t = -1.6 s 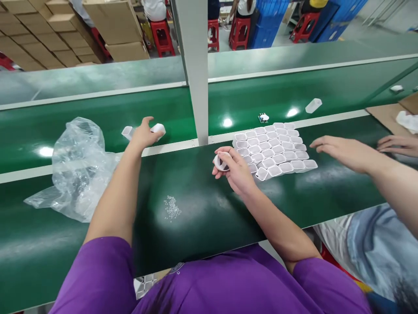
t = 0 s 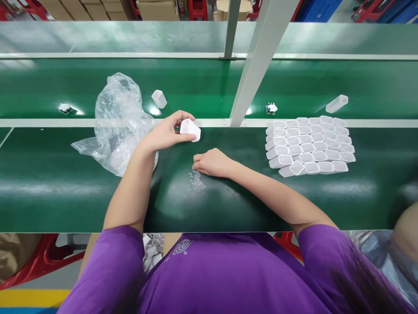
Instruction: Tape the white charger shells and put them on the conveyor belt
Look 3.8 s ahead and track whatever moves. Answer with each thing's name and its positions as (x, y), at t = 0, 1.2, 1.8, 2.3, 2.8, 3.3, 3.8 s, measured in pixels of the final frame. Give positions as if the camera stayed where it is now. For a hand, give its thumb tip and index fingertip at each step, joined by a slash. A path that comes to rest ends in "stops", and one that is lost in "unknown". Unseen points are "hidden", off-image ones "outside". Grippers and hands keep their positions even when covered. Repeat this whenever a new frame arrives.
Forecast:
white tape roll: hidden (253, 164) (255, 164) (262, 162) hidden hidden hidden
white charger shell: (190, 130) (225, 134) (231, 143) (241, 148) (245, 148) (239, 148) (239, 147)
left hand: (196, 138)/(193, 122) (226, 119)/(230, 131) (232, 130)/(240, 140) (242, 151)/(245, 139) (250, 155)/(251, 139) (246, 161)/(245, 136) (244, 156)/(246, 133)
right hand: (197, 166)/(199, 170) (244, 141)/(238, 144) (248, 144)/(242, 145) (260, 143)/(251, 142) (261, 146)/(251, 142) (256, 147)/(249, 142) (252, 151)/(248, 140)

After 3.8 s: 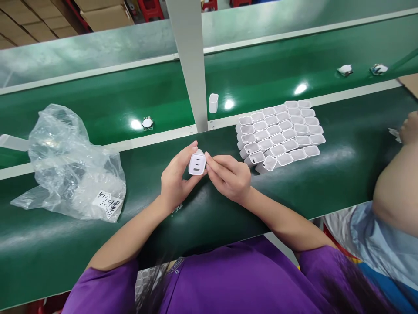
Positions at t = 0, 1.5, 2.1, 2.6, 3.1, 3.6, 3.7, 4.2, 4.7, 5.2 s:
white tape roll: hidden (220, 171) (218, 173) (218, 177) (220, 181) (220, 169) (221, 169) (215, 167) (210, 163) hidden
white charger shell: (197, 163) (183, 180) (182, 179) (184, 182) (187, 183) (192, 201) (196, 200) (194, 177) (129, 105) (130, 115)
left hand: (206, 170)/(199, 147) (203, 171)/(200, 162) (204, 174)/(197, 163) (205, 180)/(197, 167) (206, 180)/(201, 167) (203, 172)/(200, 166) (204, 172)/(200, 165) (201, 171)/(195, 159) (136, 114)/(127, 105) (143, 110)/(130, 100)
right hand: (211, 165)/(200, 157) (216, 165)/(217, 165) (214, 168)/(214, 171) (212, 172)/(210, 178) (211, 173)/(206, 179) (212, 160)/(213, 156) (213, 161)/(213, 157) (210, 161)/(206, 159) (203, 155)/(202, 157) (188, 196)/(186, 196)

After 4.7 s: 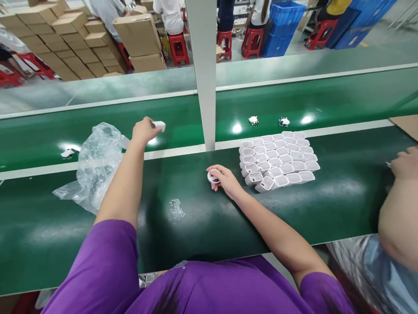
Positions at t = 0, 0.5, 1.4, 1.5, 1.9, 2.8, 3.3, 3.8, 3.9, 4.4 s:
white tape roll: (214, 177) hidden hidden hidden (212, 205) (220, 186) (222, 181) (218, 189) stops
white charger shell: (159, 127) (158, 134) (135, 144) (135, 144) (135, 144) (135, 144) (135, 144) hidden hidden hidden
white charger shell: (254, 178) (254, 178) (255, 177) (255, 177) (220, 166) (199, 180) (201, 181) (203, 179) (203, 178) (204, 176)
left hand: (160, 133)/(155, 126) (166, 130)/(157, 122) (245, 185)/(252, 178) (248, 183)/(252, 179) (217, 167)/(214, 168) (209, 187)/(209, 173) (210, 187)/(211, 172) (207, 180)/(207, 165) (207, 181)/(207, 165) (213, 184)/(208, 169)
right hand: (208, 169)/(208, 171) (191, 206)/(189, 206) (189, 210)/(187, 203) (189, 211)/(186, 203) (194, 194)/(196, 196) (211, 168)/(214, 171) (214, 169)/(211, 170) (211, 171)/(210, 174) (212, 170)/(210, 173) (215, 171)/(210, 173)

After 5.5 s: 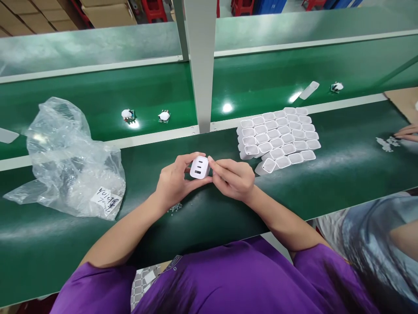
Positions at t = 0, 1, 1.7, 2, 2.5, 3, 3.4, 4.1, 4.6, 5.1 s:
white tape roll: hidden (217, 163) (226, 170) (225, 170) (224, 177) (226, 176) (224, 176) (208, 164) (207, 182) hidden
white charger shell: (200, 167) (191, 159) (203, 173) (203, 173) (204, 178) (203, 179) (204, 179) (156, 126) (151, 110) (133, 119)
left hand: (213, 178)/(196, 157) (196, 156)/(197, 145) (208, 174)/(205, 160) (207, 176)/(204, 163) (209, 184)/(207, 174) (207, 182)/(203, 171) (208, 182)/(204, 173) (168, 130)/(154, 124) (160, 112)/(145, 101) (193, 160)/(191, 159)
right hand: (215, 169)/(201, 164) (216, 144)/(207, 152) (221, 160)/(219, 160) (220, 162)/(217, 162) (219, 170)/(216, 168) (221, 168)/(218, 166) (218, 168)/(217, 166) (203, 159)/(201, 157) (189, 184)/(197, 188) (189, 204)/(192, 201)

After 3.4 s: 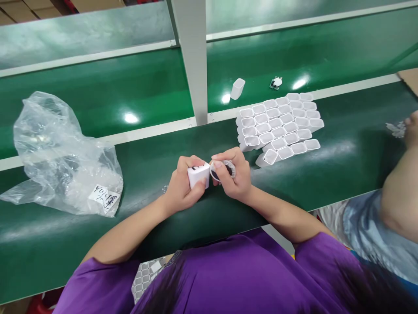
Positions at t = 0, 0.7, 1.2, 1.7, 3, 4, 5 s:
white tape roll: (223, 170) (206, 157) (206, 177) hidden (219, 175) (219, 167) (217, 175)
white charger shell: (199, 175) (148, 119) (143, 102) (123, 111) (123, 111) hidden hidden
white charger shell: (250, 142) (250, 142) (250, 142) (250, 142) (187, 163) (186, 168) (195, 163)
left hand: (206, 177)/(202, 168) (163, 123)/(147, 117) (153, 104)/(136, 92) (191, 154)/(188, 153) (187, 164)/(189, 149) (177, 142)/(198, 155) (201, 167)/(197, 157)
right hand: (215, 162)/(214, 160) (200, 152)/(199, 150) (187, 179)/(196, 183) (189, 198)/(192, 196) (198, 158)/(204, 159) (204, 153)/(205, 158) (205, 156)/(203, 159)

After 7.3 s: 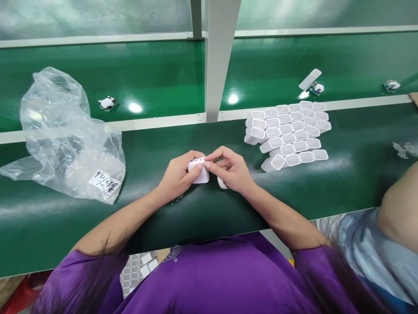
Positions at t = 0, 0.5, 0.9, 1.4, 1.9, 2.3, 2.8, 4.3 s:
white tape roll: (222, 182) (223, 172) (218, 171) (200, 185) hidden hidden hidden (224, 169)
white charger shell: (199, 170) (198, 157) (159, 96) (157, 92) (123, 101) (123, 101) (123, 101) hidden
white charger shell: (255, 135) (255, 135) (255, 135) (255, 135) (255, 135) (255, 135) (247, 138) (194, 156)
left hand: (201, 163)/(205, 162) (198, 158)/(192, 145) (167, 104)/(157, 95) (167, 95)/(148, 83) (189, 140)/(185, 139) (237, 148)/(238, 132) (242, 139)/(241, 135) (200, 159)/(199, 148)
right hand: (204, 163)/(208, 164) (210, 148)/(209, 150) (203, 154)/(203, 156) (191, 186)/(186, 184) (180, 196)/(182, 194) (182, 194)/(185, 192) (191, 189)/(192, 190) (212, 151)/(209, 154)

